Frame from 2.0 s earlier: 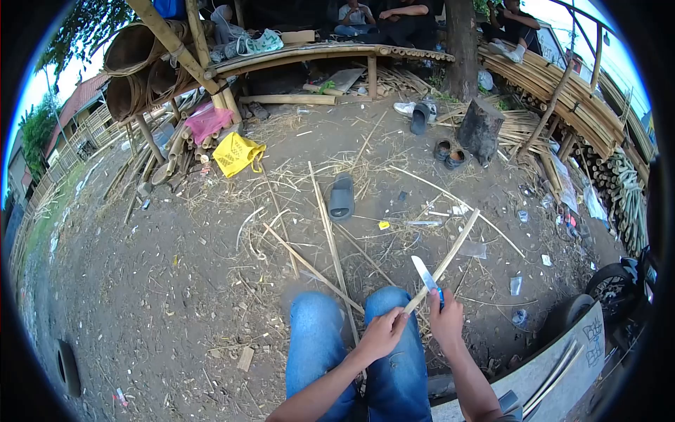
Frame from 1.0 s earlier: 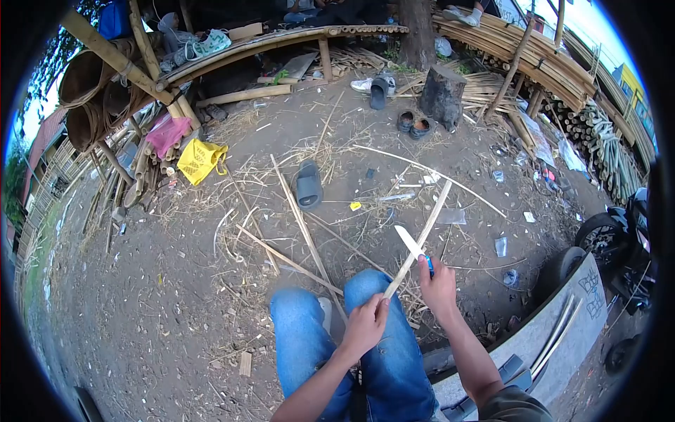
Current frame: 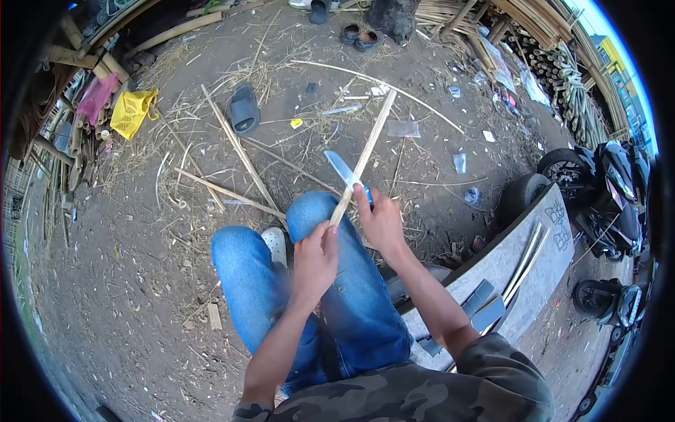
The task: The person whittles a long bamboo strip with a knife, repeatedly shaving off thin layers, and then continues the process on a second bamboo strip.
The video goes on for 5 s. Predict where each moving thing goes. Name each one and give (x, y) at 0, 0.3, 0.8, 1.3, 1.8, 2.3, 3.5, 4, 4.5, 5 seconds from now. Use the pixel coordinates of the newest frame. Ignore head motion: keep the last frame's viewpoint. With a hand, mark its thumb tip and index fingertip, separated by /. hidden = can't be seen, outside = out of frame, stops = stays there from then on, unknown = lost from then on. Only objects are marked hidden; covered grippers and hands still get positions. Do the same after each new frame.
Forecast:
blue-handled knife: (349, 176) (359, 168) (340, 181) (354, 183) (385, 152) (463, 115) (435, 134) (357, 177) (457, 123) (341, 209)
right hand: (358, 188)/(365, 205) (365, 184)/(367, 199) (355, 187)/(363, 202) (362, 193)/(372, 209) (394, 164)/(393, 190) (448, 139)/(434, 165) (437, 151)/(419, 170) (367, 184)/(376, 210) (439, 151)/(426, 182) (371, 195)/(374, 214)

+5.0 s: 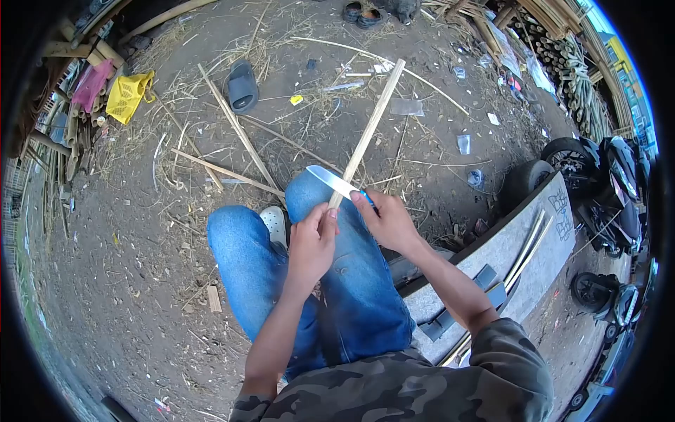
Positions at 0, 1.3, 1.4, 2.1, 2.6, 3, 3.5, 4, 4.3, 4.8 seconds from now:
blue-handled knife: (343, 187) (373, 88) (366, 103) (384, 73) (354, 150) (373, 109) (379, 81) (363, 176) (379, 114) (375, 124)
flat pale bamboo strip: (367, 134) (360, 136) (355, 139) (363, 134) (369, 130) (358, 135) (365, 132) (348, 122) (365, 129) (358, 134)
right hand: (375, 172)/(378, 193) (379, 91)/(384, 110) (371, 111)/(377, 130) (389, 78)/(392, 98) (364, 161)/(363, 183) (380, 119)/(375, 140) (393, 88)/(391, 106) (373, 186)/(370, 205) (387, 123)/(384, 147) (381, 134)/(379, 158)

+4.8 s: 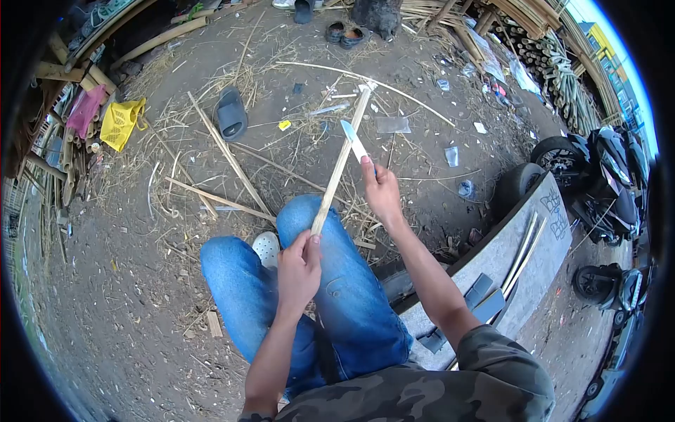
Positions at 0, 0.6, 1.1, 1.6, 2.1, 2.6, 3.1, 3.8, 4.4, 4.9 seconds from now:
blue-handled knife: (359, 148) (360, 119) (313, 208) (356, 95) (343, 155) (359, 117) (341, 139) (358, 109) (347, 142) (350, 144)
flat pale bamboo strip: (342, 160) (351, 154) (342, 152) (346, 155) (346, 161) (351, 157) (342, 167) (344, 167) (340, 179) (344, 175)
right hand: (365, 158)/(365, 181) (373, 128)/(371, 155) (330, 212)/(332, 226) (369, 95)/(372, 115) (351, 161)/(352, 182) (373, 113)/(377, 135) (352, 136)/(366, 156) (368, 103)/(382, 125) (360, 139)/(374, 155) (363, 142)/(376, 164)

